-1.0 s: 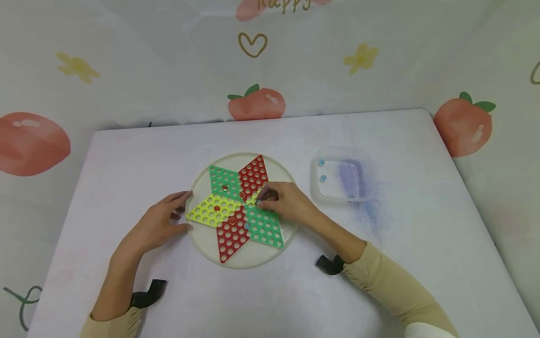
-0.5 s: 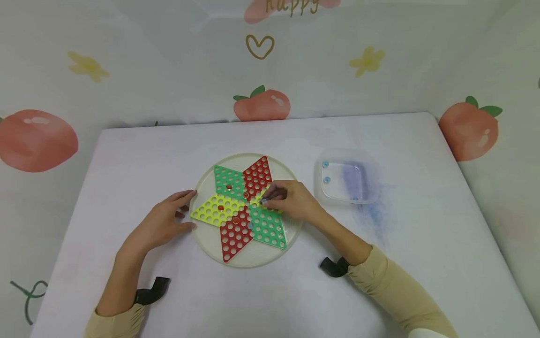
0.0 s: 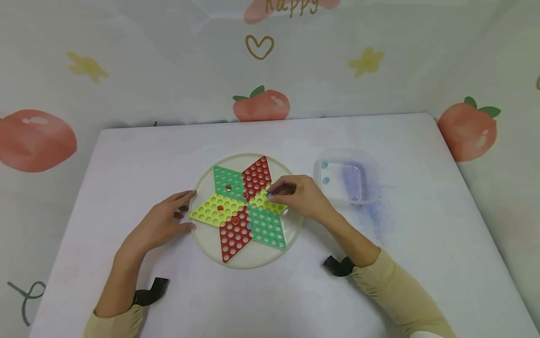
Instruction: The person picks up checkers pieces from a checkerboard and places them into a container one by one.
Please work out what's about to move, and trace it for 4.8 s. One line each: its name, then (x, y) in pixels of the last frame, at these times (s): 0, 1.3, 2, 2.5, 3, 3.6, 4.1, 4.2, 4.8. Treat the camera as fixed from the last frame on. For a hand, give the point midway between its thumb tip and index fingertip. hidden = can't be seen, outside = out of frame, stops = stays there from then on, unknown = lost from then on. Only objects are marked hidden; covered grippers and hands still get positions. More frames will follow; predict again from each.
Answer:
blue glass marble: (269, 195) (318, 173) (330, 183) (327, 181) (326, 181) (325, 184) (325, 189) stops
right hand: (266, 198) (319, 174) (333, 184) (330, 182) (327, 183) (325, 186) (329, 181) (331, 179) (326, 167)

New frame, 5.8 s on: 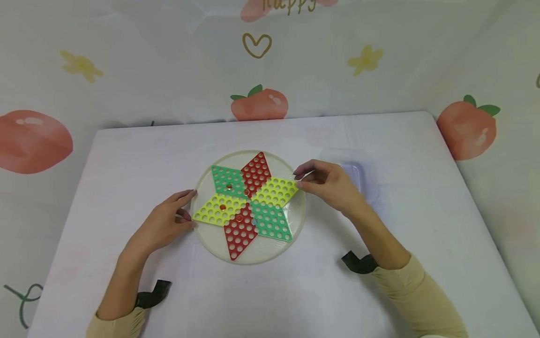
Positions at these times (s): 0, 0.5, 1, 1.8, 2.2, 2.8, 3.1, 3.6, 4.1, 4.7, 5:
blue glass marble: (254, 222) (254, 222) (254, 222) (254, 222) (254, 222) (256, 216) (261, 211) (278, 196) (297, 181) (318, 168) (328, 168)
right hand: (294, 181) (275, 194) (260, 207) (251, 223) (251, 224) (254, 219) (258, 214) (274, 199) (294, 183) (316, 170) (326, 168)

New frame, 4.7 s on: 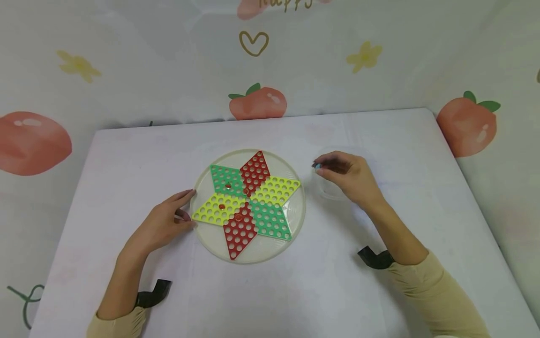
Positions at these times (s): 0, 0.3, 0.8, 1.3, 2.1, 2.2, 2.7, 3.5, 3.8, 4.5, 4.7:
blue glass marble: (317, 166) (327, 166) (332, 164) (331, 166) (328, 169) (327, 170) (326, 171) hidden hidden (320, 172) (320, 172)
right hand: (315, 168) (325, 166) (329, 165) (329, 167) (326, 171) (325, 171) (326, 170) (306, 166) (287, 172) (257, 182) (253, 184)

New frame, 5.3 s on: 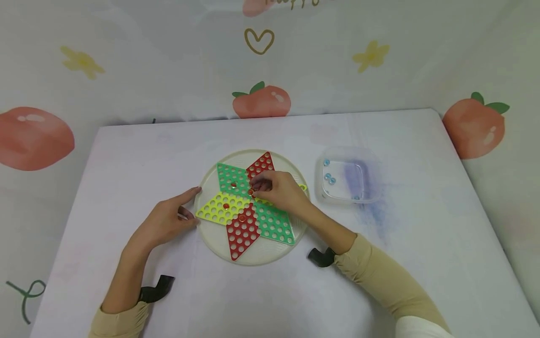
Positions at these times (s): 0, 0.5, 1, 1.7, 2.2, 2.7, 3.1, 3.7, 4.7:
red glass marble: (251, 192) (251, 192) (252, 192) (252, 191) (258, 189) (267, 183) (280, 177) (308, 172) (337, 164)
right hand: (249, 191) (246, 194) (246, 194) (247, 195) (256, 192) (263, 186) (276, 180) (305, 175) (335, 166)

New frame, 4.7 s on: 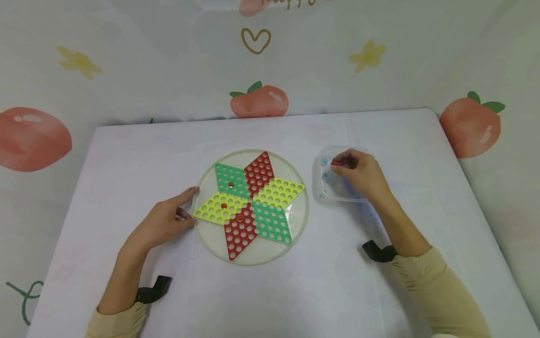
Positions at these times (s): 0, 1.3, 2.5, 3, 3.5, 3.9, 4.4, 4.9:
red glass marble: (334, 163) (326, 170) (329, 173) stops
right hand: (332, 166) (325, 171) (323, 161) (306, 168) (280, 183) (260, 193) (241, 212) (238, 218)

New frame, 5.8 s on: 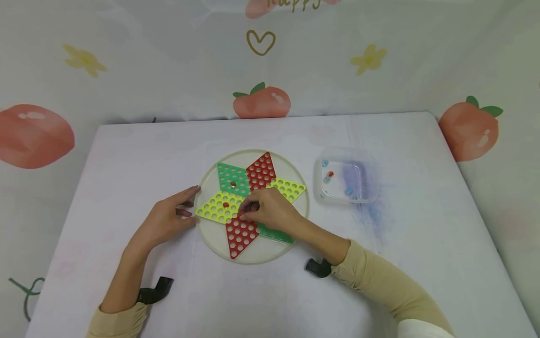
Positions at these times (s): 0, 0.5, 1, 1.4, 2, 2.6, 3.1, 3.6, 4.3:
red glass marble: (241, 215) (245, 206) (254, 195) (263, 189) (285, 181) (317, 170) (334, 165) (333, 162) (328, 168)
right hand: (236, 218) (241, 209) (250, 198) (261, 191) (282, 183) (315, 173) (331, 168) (331, 165) (326, 170)

